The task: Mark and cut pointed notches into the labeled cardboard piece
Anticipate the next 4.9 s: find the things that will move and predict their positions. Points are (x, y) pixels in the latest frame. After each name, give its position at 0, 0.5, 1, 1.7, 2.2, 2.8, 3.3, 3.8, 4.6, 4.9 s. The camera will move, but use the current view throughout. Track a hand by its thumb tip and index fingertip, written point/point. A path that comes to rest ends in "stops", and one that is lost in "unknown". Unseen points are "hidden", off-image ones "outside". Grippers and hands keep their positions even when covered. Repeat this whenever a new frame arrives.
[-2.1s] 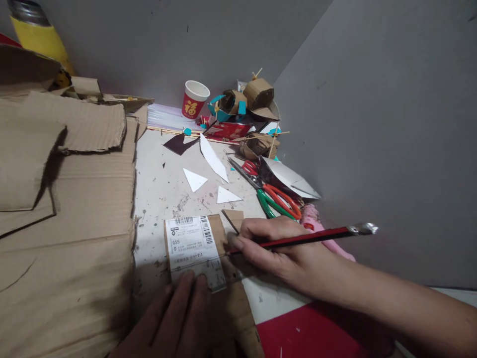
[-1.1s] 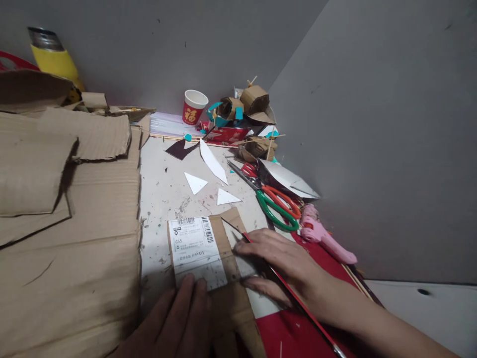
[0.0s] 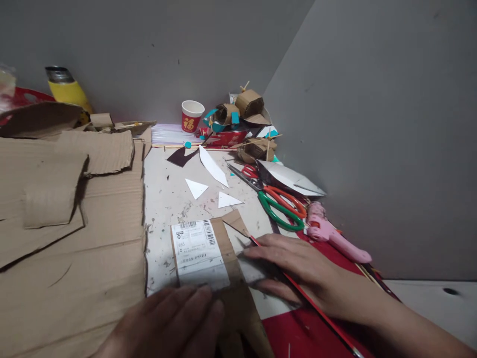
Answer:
red and black pencil: (302, 292) (352, 260) (318, 258) (344, 277) (330, 280) (299, 296) (353, 323) (341, 301) (320, 271) (329, 273)
clear plastic ruler: (226, 273) (268, 193) (258, 198) (279, 202) (255, 204) (240, 268) (244, 283) (232, 261) (224, 248) (225, 248)
notched cardboard piece with shipping label: (215, 301) (211, 295) (234, 317) (227, 351) (207, 329) (209, 313) stops
left hand: (201, 329)/(214, 306) (182, 255)/(183, 218) (217, 257)/(194, 245) (230, 304)/(206, 257) (210, 278)/(196, 247) (225, 319)/(229, 262) (187, 320)/(197, 280) (163, 280)/(182, 253) (175, 265)/(189, 245) (177, 264)/(187, 240)
right hand: (261, 280)/(243, 256) (284, 239)/(268, 219) (268, 242)/(260, 244) (277, 268)/(264, 257) (276, 255)/(267, 245) (259, 274)/(250, 254) (294, 304)/(269, 294) (281, 275)/(264, 260) (265, 252)/(257, 250) (275, 250)/(267, 250)

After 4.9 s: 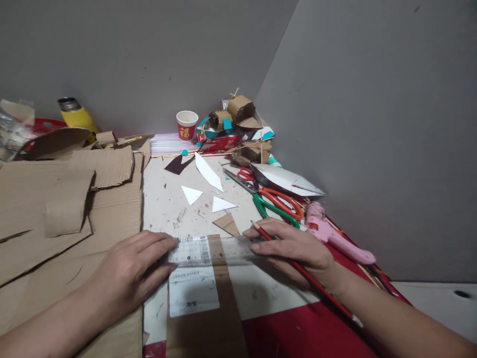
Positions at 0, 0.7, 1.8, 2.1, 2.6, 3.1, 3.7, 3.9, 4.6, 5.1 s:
red and black pencil: (304, 272) (303, 283) (313, 266) (318, 266) (286, 276) (320, 281) (323, 273) (302, 271) (281, 269) (282, 270)
clear plastic ruler: (211, 251) (210, 255) (201, 250) (204, 252) (200, 262) (218, 269) (171, 210) (161, 208) (152, 209) (153, 207)
left hand: (171, 265)/(180, 244) (159, 241)/(162, 221) (152, 231)/(156, 219) (154, 230)/(158, 223) (168, 261)/(172, 258) (176, 287)/(184, 273) (169, 259)/(162, 259) (168, 258)/(161, 258) (169, 256)/(160, 255) (167, 254)/(158, 253)
right hand: (260, 251)/(248, 252) (265, 269)/(253, 256) (246, 259)/(246, 258) (245, 254)/(244, 261) (252, 263)/(241, 266) (283, 248)/(270, 244) (275, 229)/(254, 230) (259, 246)/(242, 245) (244, 253)/(234, 255) (244, 253)/(233, 255)

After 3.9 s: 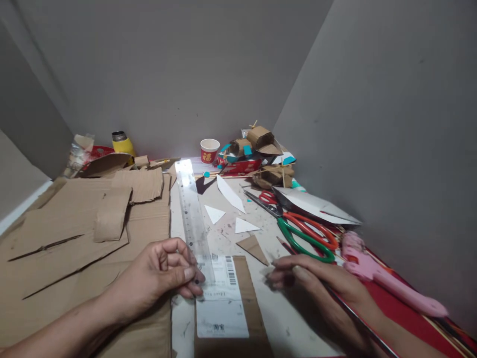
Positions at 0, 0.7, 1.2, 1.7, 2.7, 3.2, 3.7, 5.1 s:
red and black pencil: (343, 303) (318, 302) (319, 302) (327, 301) (277, 265) (264, 285) (263, 291) (265, 292)
clear plastic ruler: (195, 223) (186, 223) (187, 221) (183, 219) (200, 249) (198, 246) (203, 247) (205, 246)
left hand: (202, 269)/(193, 270) (202, 267)/(191, 267) (201, 265)/(190, 265) (201, 269)/(190, 276) (196, 245)/(217, 241) (207, 247)/(214, 244) (213, 244)/(222, 242) (207, 244)/(217, 243)
right hand: (290, 270)/(272, 269) (274, 279)/(262, 280) (273, 279)/(261, 280) (267, 270)/(258, 280) (231, 247)/(237, 256) (255, 317)/(260, 323) (249, 295)/(243, 313) (249, 300)/(241, 311)

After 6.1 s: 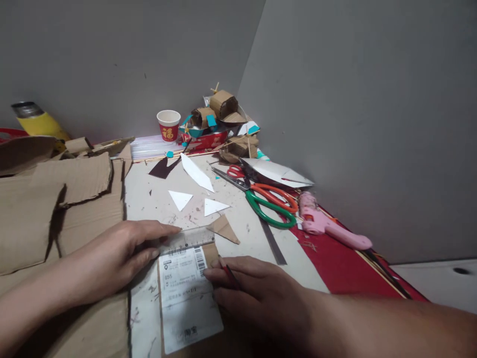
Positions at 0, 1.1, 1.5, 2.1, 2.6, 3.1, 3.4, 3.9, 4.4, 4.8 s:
red and black pencil: (233, 278) (234, 280) (258, 297) (257, 266) (249, 260) (248, 260) (248, 258) stops
left hand: (159, 249)/(180, 233) (157, 250)/(182, 235) (155, 250)/(182, 236) (155, 249)/(182, 239) (157, 248)/(183, 239) (157, 249)/(184, 247) stops
right hand: (224, 306)/(217, 306) (224, 303)/(216, 312) (252, 312)/(210, 266) (199, 262)/(199, 262) (198, 255)/(199, 261) stops

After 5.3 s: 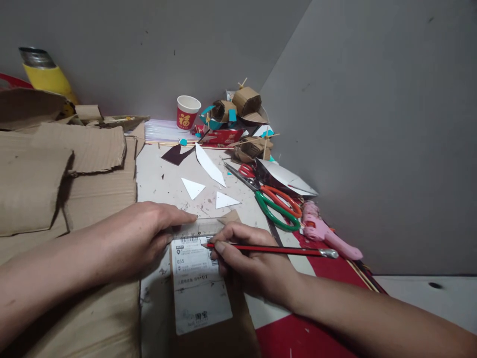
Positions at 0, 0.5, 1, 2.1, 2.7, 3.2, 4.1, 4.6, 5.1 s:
red and black pencil: (270, 250) (281, 243) (333, 240) (323, 239) (297, 245) (285, 243) (278, 247) (278, 246) (276, 242)
left hand: (170, 233)/(198, 231) (173, 231)/(199, 230) (185, 238)/(206, 236) (181, 234)/(195, 226) (178, 234)/(199, 227) (176, 234)/(198, 227) (177, 234)/(200, 232) (177, 233)/(200, 232) (176, 233)/(199, 229)
right hand: (212, 245)/(215, 251) (221, 236)/(219, 237) (263, 232)/(254, 231) (261, 229)/(253, 235) (234, 244)/(237, 246) (229, 239)/(230, 244) (225, 240)/(221, 244) stops

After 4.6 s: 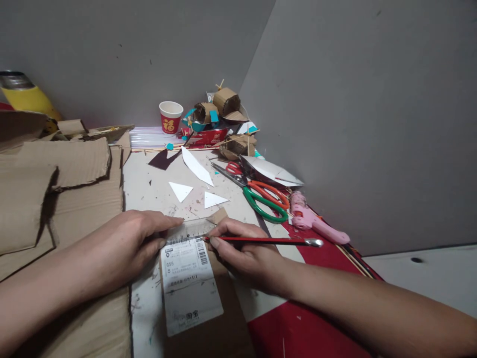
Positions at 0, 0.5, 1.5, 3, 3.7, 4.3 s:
red and black pencil: (261, 241) (259, 236) (260, 235) (258, 235) (261, 233) (282, 241)
left hand: (164, 238)/(187, 235) (163, 238)/(187, 232) (163, 239)/(186, 235) (166, 238)/(188, 236) (166, 237)/(187, 232) (161, 233)/(179, 223)
right hand: (214, 239)/(210, 247) (214, 239)/(211, 245) (215, 241)/(213, 248) (213, 239)/(212, 246) (212, 240)/(216, 245) (222, 236)/(223, 232)

